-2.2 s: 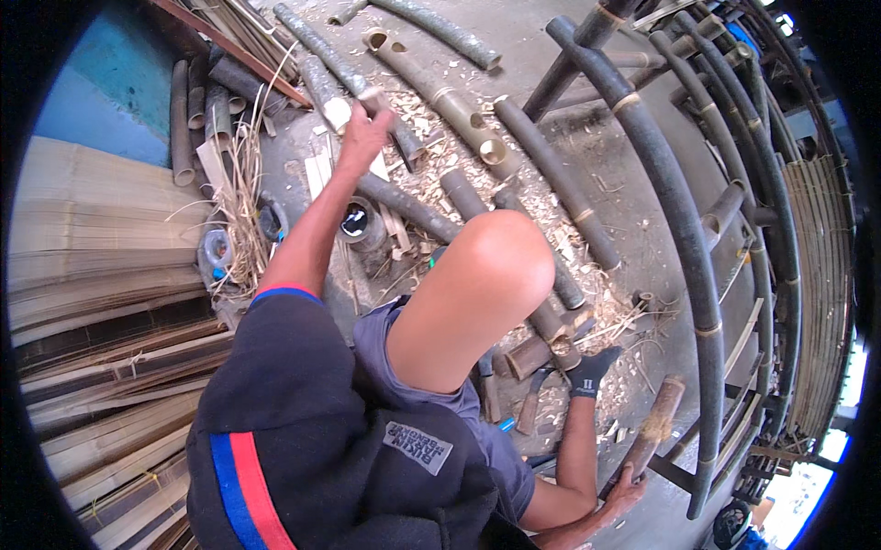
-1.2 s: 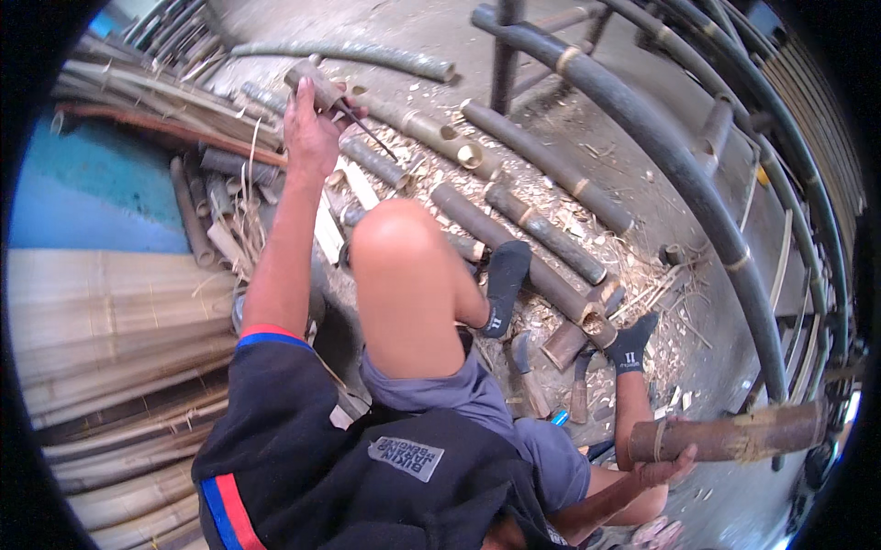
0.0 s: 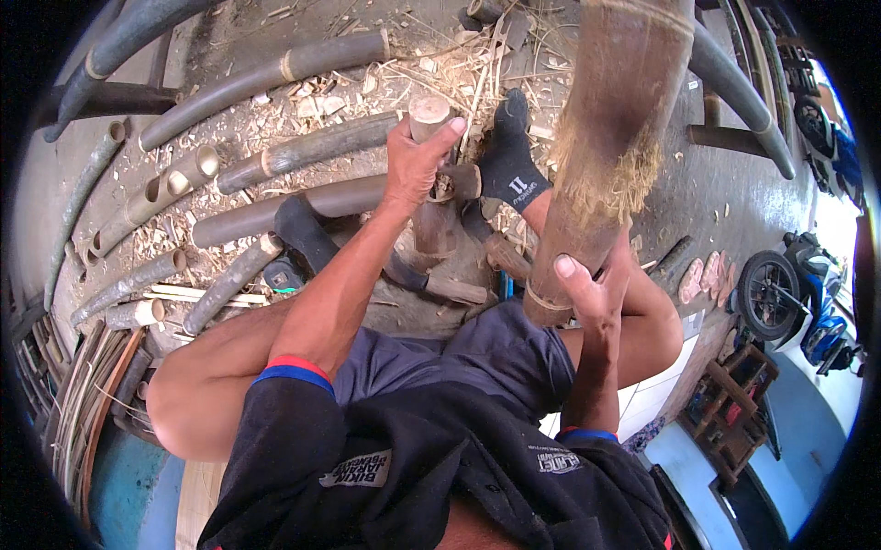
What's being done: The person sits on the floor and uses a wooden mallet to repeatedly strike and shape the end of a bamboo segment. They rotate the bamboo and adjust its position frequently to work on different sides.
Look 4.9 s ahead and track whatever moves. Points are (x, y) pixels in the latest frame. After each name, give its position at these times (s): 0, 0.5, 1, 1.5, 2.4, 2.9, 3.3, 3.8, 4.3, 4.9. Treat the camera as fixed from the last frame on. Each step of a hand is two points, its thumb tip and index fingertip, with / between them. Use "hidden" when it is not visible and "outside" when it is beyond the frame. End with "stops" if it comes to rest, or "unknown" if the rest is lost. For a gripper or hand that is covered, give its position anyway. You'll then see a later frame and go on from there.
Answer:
wooden-handled chisel: (429, 126) (423, 130) (417, 145) (406, 141) (428, 138) (441, 136) (441, 135) (442, 134) (433, 155) (416, 190)
frayed bamboo mallet: (606, 165) (595, 117) (518, 74) (559, 83) (436, 156) (545, 200) (565, 177) (583, 126) (474, 139) (481, 210)
left hand: (462, 122)/(449, 128) (453, 126)/(443, 127) (449, 150)/(440, 138) (442, 139)/(432, 137) (465, 170)/(457, 148) (472, 150)/(458, 130) (475, 140)/(461, 125) (469, 144)/(458, 129) (469, 164)/(461, 141) (487, 213)/(481, 181)
right hand: (558, 259)/(587, 192) (547, 222)/(603, 132) (510, 201)/(550, 92) (538, 221)/(608, 100) (500, 244)/(524, 152) (534, 286)/(577, 216) (539, 261)/(584, 193) (541, 222)/(593, 133) (520, 230)/(550, 133) (511, 305)/(554, 220)

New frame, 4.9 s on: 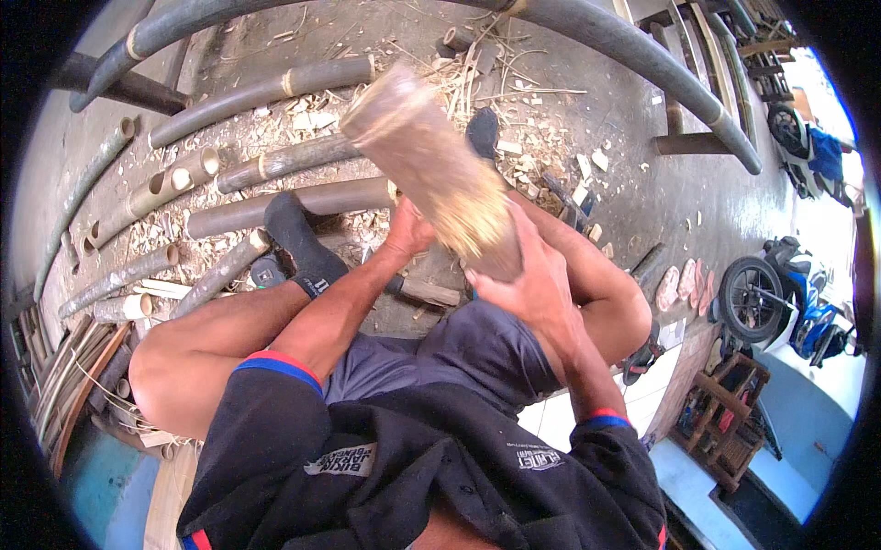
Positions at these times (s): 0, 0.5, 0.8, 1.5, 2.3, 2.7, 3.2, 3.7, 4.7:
wooden-handled chisel: (395, 191) (417, 147) (422, 147) (431, 152) (390, 136) (406, 147) (400, 155) (394, 160) (423, 165)
frayed bamboo mallet: (447, 192) (510, 192) (503, 188) (490, 131) (507, 195) (500, 181) (500, 140) (423, 152) (553, 201)
left hand: (458, 212)/(453, 184) (443, 154)/(435, 147) (448, 157)/(440, 147) (455, 165)/(448, 154) (420, 141)/(408, 149) (436, 157)/(427, 148) (429, 161)/(423, 151) (427, 166)/(424, 159) (451, 174)/(440, 163)
right hand: (477, 278)/(512, 200) (499, 263)/(541, 205) (495, 262)/(537, 200) (498, 209)/(536, 143) (495, 267)/(536, 211) (490, 254)/(533, 196) (483, 229)/(535, 153) (462, 216)/(482, 139) (502, 270)/(545, 215)

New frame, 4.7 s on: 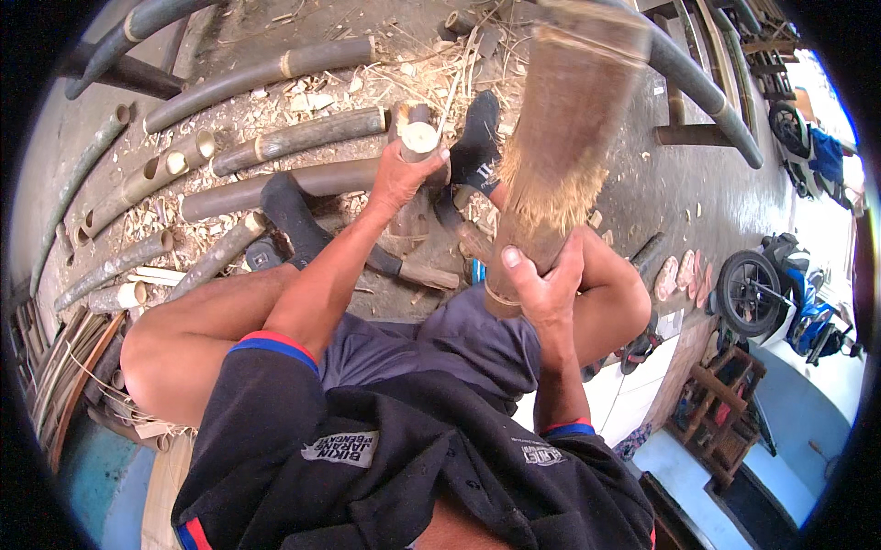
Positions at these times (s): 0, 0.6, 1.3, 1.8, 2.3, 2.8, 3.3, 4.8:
wooden-handled chisel: (418, 146) (434, 161) (451, 178) (463, 196) (387, 155) (364, 160) (475, 157) (451, 197)
frayed bamboo mallet: (553, 179) (466, 185) (506, 190) (545, 224) (494, 213) (517, 210) (536, 203) (510, 221)
left hand: (447, 154)/(436, 143) (461, 194)/(462, 170) (472, 185)/(463, 168) (471, 205)/(464, 181) (373, 168)/(374, 144) (362, 187)/(358, 159) (468, 167)/(459, 139) (467, 200)/(457, 180)
right hand: (502, 249)/(545, 194) (464, 256)/(502, 200) (474, 255)/(510, 211) (492, 280)/(524, 238) (474, 269)/(499, 230) (491, 273)/(517, 233) (497, 270)/(528, 227) (466, 285)/(499, 250)

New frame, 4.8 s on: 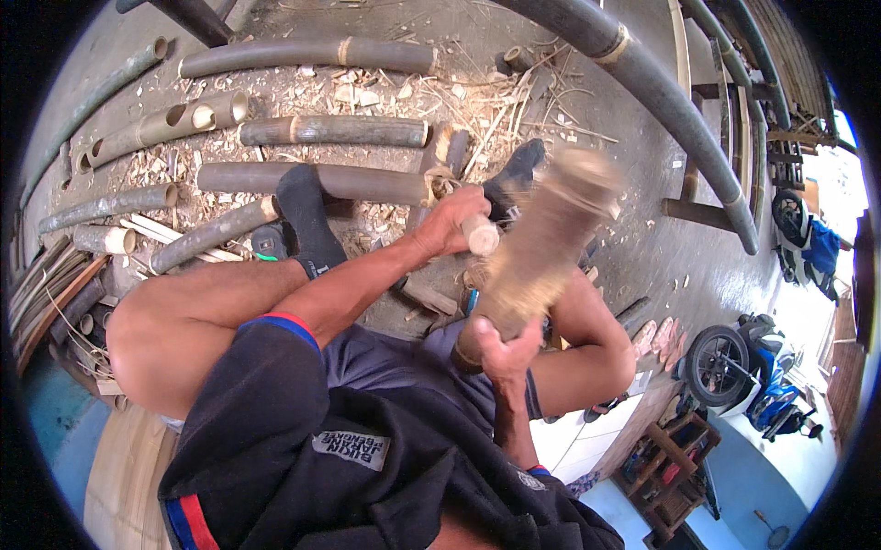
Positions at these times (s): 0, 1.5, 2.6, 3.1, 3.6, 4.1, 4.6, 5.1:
wooden-handled chisel: (475, 230) hidden (479, 230) (474, 218) (480, 189) (476, 159) (488, 172) (494, 215)
frayed bamboo mallet: (530, 268) (516, 192) (548, 271) (509, 251) (589, 235) (542, 161) (524, 148) (572, 245)
left hand: (489, 236)/(485, 215) (503, 173)/(504, 158) (485, 239)/(485, 213) (489, 230)/(484, 205) (490, 203)/(486, 179) (487, 170)/(486, 153) (489, 194)/(492, 178) (503, 231)/(495, 208)
right hand: (478, 320)/(512, 292) (505, 245)/(524, 218) (511, 327)/(532, 294) (486, 314)/(522, 285) (516, 278)/(546, 247) (521, 225)/(563, 191) (517, 218)/(556, 180) (544, 288)/(565, 257)

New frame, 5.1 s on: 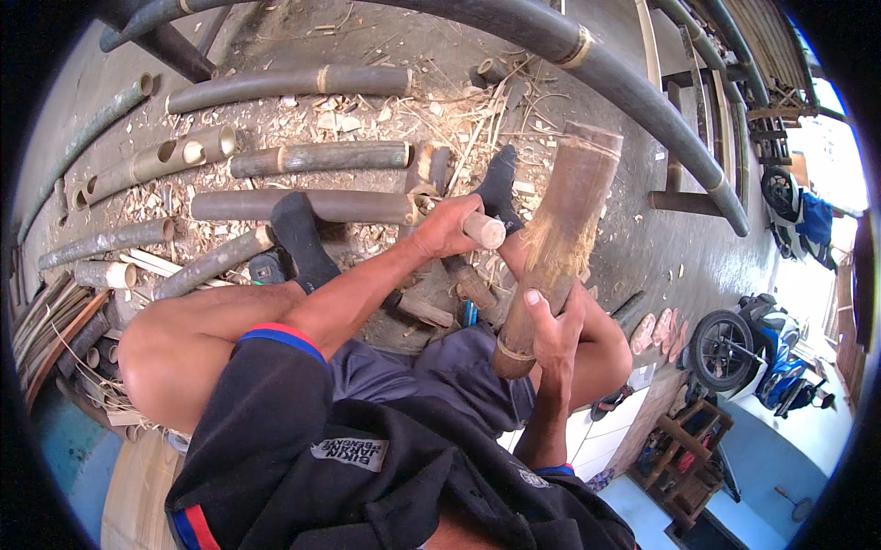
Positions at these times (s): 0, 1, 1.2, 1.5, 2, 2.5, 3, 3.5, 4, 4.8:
wooden-handled chisel: (476, 227) (377, 100) (372, 136) stops
frayed bamboo mallet: (555, 247) (507, 262) (519, 273) (517, 266) (528, 267) (530, 287) (536, 277) (538, 273) (658, 188) (707, 174)
short gray-green bamboo tube: (319, 157) (319, 157) (319, 157) (319, 157) (348, 148) (466, 156) (488, 179) (484, 179) (498, 169) (493, 178)
left hand: (489, 241)/(479, 219) (393, 115)/(367, 93) (406, 213)/(401, 176) (407, 218)/(401, 177) (342, 167)/(336, 130) (464, 141)/(433, 104) (488, 148)/(453, 109) (473, 127)/(449, 107) (499, 132)/(467, 100) (510, 150)/(484, 110)
right hand: (530, 292)/(550, 260) (494, 305)/(511, 279) (502, 302)/(516, 279) (504, 303)/(516, 279) (513, 303)/(522, 282) (514, 324)/(525, 297) (519, 317)/(532, 286) (519, 317)/(535, 281) (592, 255)/(667, 205) (659, 175)/(699, 110)

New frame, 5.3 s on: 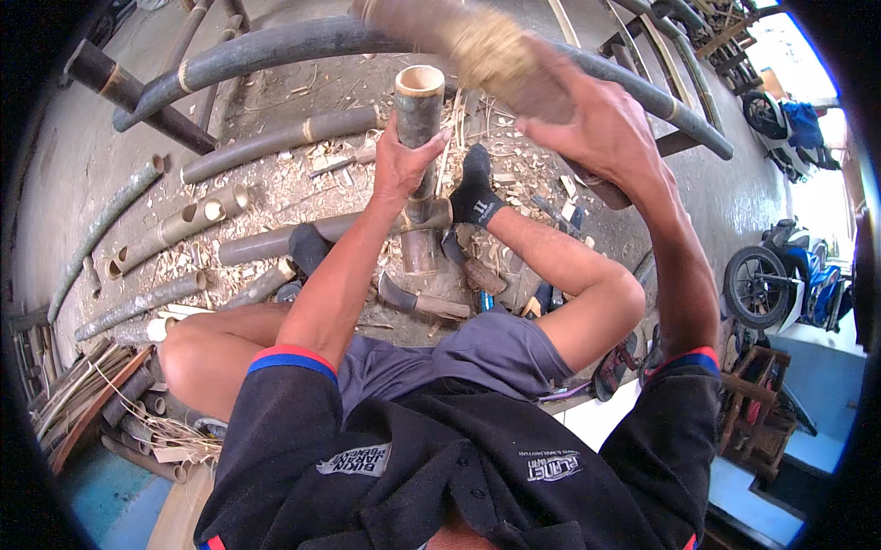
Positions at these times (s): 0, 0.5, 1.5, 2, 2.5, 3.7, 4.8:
frayed bamboo mallet: (489, 55) (611, 147) hidden hidden hidden hidden hidden
short gray-green bamboo tube: (418, 137) (437, 275) (456, 244) (445, 216) (436, 196) (434, 179) (486, 174)
left hand: (451, 136)/(426, 115) (464, 295)/(446, 251) (434, 262)/(411, 212) (229, 380)/(210, 350) (351, 437)/(328, 423) (448, 189)/(419, 154) (512, 192)/(487, 144)
right hand: (528, 124)/(540, 38) (619, 198)/(644, 157) (566, 295)/(615, 236) (408, 218)/(444, 162) (399, 202)/(434, 142) (415, 161)/(447, 105) (656, 132)/(586, 93)

